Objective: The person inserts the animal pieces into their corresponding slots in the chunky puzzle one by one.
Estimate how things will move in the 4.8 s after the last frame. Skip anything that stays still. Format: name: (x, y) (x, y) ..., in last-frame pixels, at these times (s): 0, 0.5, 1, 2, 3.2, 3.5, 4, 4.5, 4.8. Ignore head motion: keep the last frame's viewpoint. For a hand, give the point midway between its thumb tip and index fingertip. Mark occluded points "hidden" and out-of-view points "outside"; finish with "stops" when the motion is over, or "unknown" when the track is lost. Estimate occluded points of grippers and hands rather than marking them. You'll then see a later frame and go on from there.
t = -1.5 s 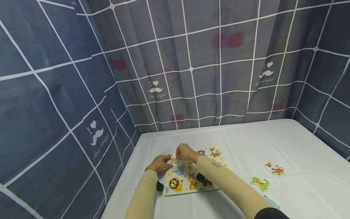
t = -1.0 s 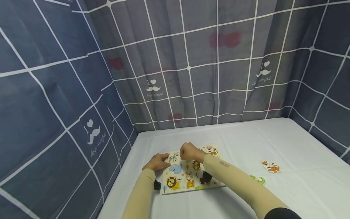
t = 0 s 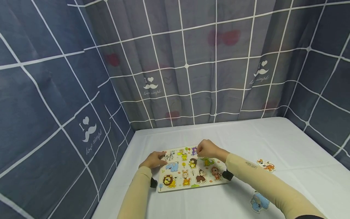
orange tiger puzzle piece: (266, 165) (266, 165) (266, 165) (266, 165) (265, 165) (265, 165) (263, 163) (256, 161) (250, 158)
right hand: (198, 158) (209, 154) (218, 156) (239, 159) (267, 166) (267, 167) (264, 165) (257, 161) (250, 159)

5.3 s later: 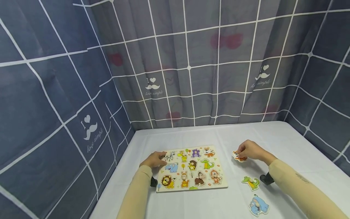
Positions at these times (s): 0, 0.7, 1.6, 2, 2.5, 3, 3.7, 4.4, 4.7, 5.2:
orange tiger puzzle piece: (239, 157) (227, 155) (214, 153) (211, 153) (210, 153) stops
right hand: (239, 159) (225, 156) (212, 153) (209, 152) (208, 153) (208, 153) (212, 153) (219, 164) (225, 166) (239, 181)

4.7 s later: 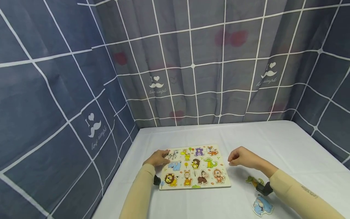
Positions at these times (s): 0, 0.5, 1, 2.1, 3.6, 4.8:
blue elephant puzzle piece: (262, 206) (262, 206) (262, 206) (261, 208) (242, 191) (222, 176)
right hand: (229, 166) (243, 181) (253, 199) (264, 211) (242, 194) (221, 177)

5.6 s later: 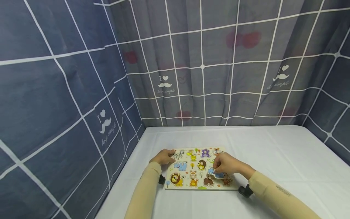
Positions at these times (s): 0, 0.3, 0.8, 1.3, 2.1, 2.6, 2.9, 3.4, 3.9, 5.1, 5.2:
blue elephant puzzle piece: (217, 173) (213, 169) (205, 166) (197, 164) (186, 166) (181, 166) stops
right hand: (215, 174) (212, 170) (204, 167) (195, 164) (183, 166) (179, 167) (178, 167) (178, 167) (178, 166) (180, 167) (185, 164)

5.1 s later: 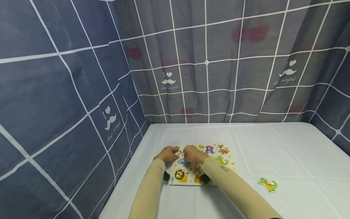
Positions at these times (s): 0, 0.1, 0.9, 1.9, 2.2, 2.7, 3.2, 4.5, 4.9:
green crocodile puzzle piece: (268, 185) (268, 185) (268, 185) (268, 185) (268, 185) (268, 185) (267, 185) (249, 171) (241, 168)
right hand: (184, 164) (189, 161) (210, 154) (250, 169) (261, 178) (267, 184) (268, 186) (249, 172) (240, 168)

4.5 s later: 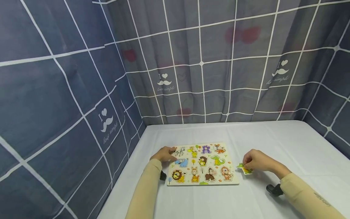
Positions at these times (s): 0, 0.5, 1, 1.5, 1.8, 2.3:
green crocodile puzzle piece: (246, 168) (237, 166) (230, 164) (223, 161) (220, 161) hidden
right hand: (245, 170) (237, 167) (229, 165) (222, 162) (220, 161) unknown

